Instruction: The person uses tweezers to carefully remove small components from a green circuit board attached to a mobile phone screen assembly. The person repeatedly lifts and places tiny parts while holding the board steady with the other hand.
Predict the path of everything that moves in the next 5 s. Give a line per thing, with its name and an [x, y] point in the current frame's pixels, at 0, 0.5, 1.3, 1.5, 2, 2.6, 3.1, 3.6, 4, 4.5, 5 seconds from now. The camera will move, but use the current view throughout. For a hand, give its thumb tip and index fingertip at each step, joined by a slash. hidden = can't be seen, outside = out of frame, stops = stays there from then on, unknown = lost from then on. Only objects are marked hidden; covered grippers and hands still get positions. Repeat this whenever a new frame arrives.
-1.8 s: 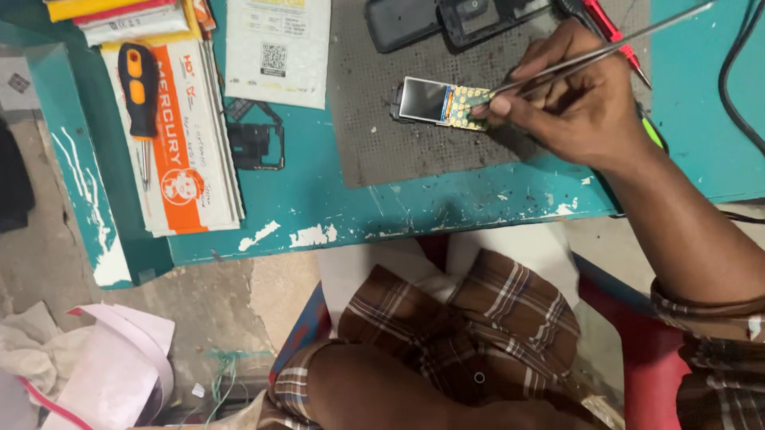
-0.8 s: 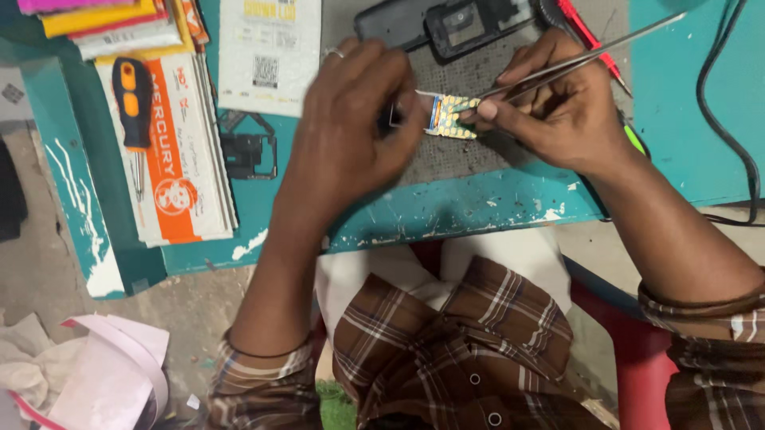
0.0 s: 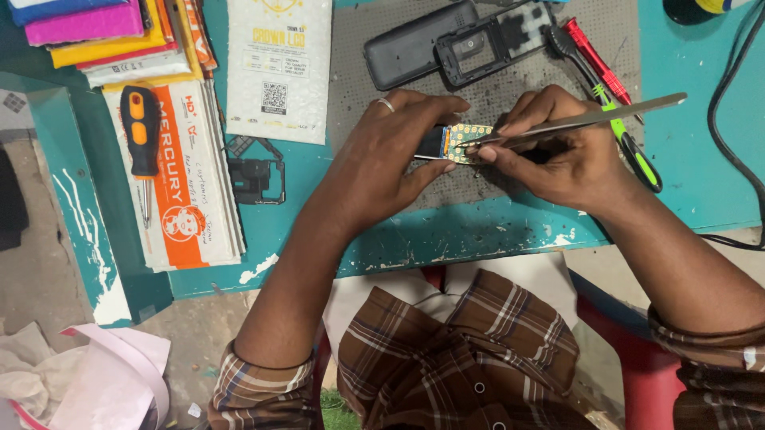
long metal tweezers: [571, 122] [571, 115] [574, 117] [574, 117] [570, 117] [572, 114] [572, 112] [582, 100] [573, 109] stops
left hand: [452, 170]/[459, 106] [454, 169]/[457, 100] [456, 168]/[458, 100] [456, 169]/[457, 100] [455, 169]/[457, 101] [455, 168]/[456, 100] [454, 168]/[456, 100] [452, 173]/[449, 136] [448, 173]/[457, 157] stops
right hand: [491, 152]/[513, 133] [490, 149]/[511, 128] [492, 151]/[514, 131] [491, 151]/[515, 131] [489, 152]/[512, 131] [490, 152]/[511, 128] [490, 151]/[510, 128] [496, 132]/[522, 112] [490, 139]/[513, 119] stops

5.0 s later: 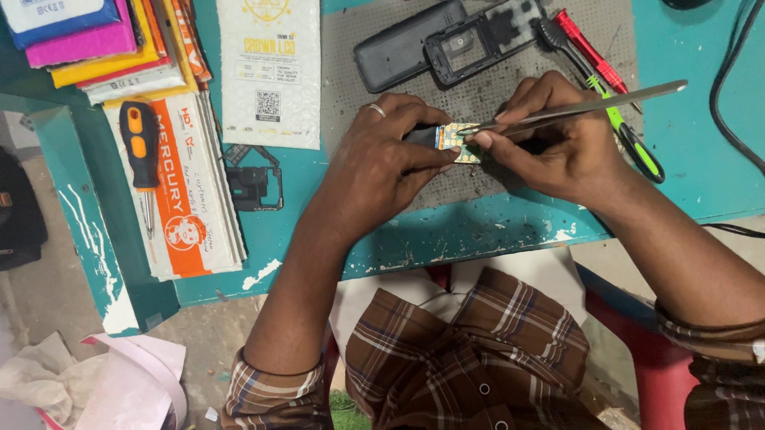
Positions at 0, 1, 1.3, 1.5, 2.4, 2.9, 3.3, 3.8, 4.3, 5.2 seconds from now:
left hand: [446, 173]/[455, 155] [450, 167]/[434, 107] stops

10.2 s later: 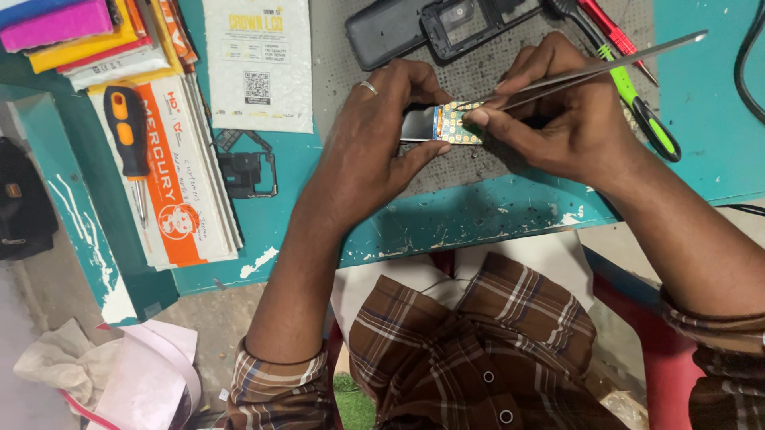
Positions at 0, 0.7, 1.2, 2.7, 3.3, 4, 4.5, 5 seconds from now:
long metal tweezers: [581, 73] [582, 71] [617, 62] [585, 81] [581, 79] [581, 74] [583, 71] [585, 78]
left hand: [452, 148]/[431, 79] [452, 148]/[430, 78] [445, 164]/[451, 139] [445, 170]/[449, 146] stops
right hand: [484, 118]/[512, 91] [487, 111]/[517, 84] [513, 91]/[537, 72] [488, 115]/[509, 96] stops

